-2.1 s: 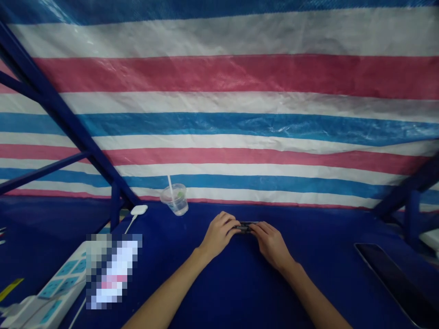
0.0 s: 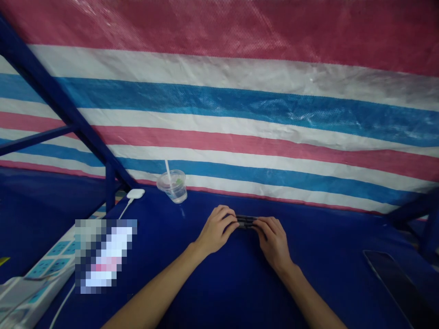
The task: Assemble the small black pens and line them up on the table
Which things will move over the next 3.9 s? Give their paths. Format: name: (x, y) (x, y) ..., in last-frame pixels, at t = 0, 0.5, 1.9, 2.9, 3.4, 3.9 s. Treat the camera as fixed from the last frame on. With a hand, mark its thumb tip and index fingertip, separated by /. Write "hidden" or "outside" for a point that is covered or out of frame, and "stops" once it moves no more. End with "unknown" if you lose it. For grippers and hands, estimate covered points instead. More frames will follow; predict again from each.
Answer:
right hand: (257, 225)/(251, 223) (251, 231)/(246, 228) (254, 229)/(251, 228) (250, 227)/(252, 234) (275, 213)/(259, 219) (275, 215)/(266, 227)

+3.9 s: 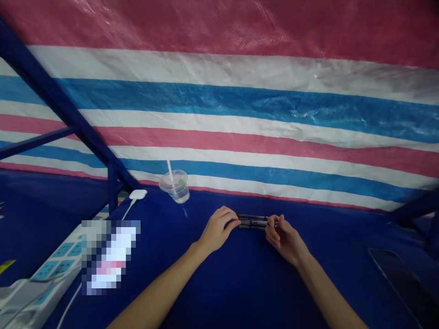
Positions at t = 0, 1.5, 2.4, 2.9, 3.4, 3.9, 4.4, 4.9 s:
left hand: (240, 221)/(239, 223) (236, 213)/(239, 214) (239, 216)/(241, 216) (248, 234)/(248, 211) (246, 230)/(246, 216) (247, 230)/(248, 214) (246, 230)/(247, 214) (246, 231)/(245, 226)
right hand: (279, 214)/(270, 226) (267, 217)/(266, 216) (269, 213)/(265, 210) (252, 232)/(254, 210) (254, 230)/(253, 214) (255, 228)/(253, 212) (255, 231)/(255, 228) (257, 229)/(256, 229)

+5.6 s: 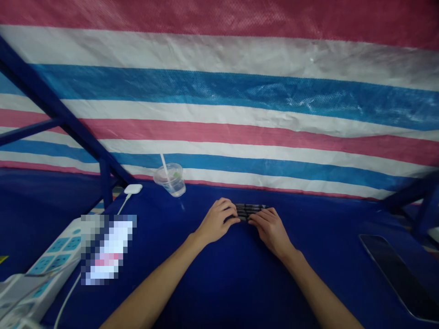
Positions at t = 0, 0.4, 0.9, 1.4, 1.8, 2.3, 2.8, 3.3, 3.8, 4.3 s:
left hand: (240, 220)/(238, 219) (238, 215)/(235, 224) (238, 214)/(236, 216) (239, 215)/(238, 217) (240, 217)/(238, 217) (238, 214)/(238, 217) (238, 214)/(238, 212) (237, 212)/(236, 219) (236, 211)/(237, 217) (234, 208)/(235, 209)

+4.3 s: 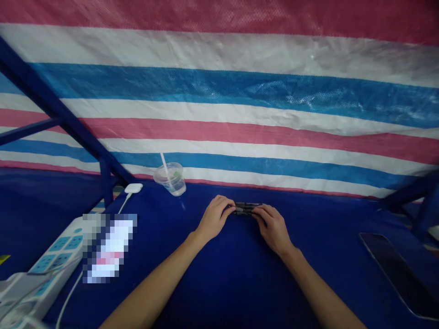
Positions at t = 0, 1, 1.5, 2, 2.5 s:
left hand: (234, 207)/(236, 208) (238, 212)/(238, 216) (240, 217)/(240, 214) (238, 211)/(233, 219) (238, 213)/(235, 215)

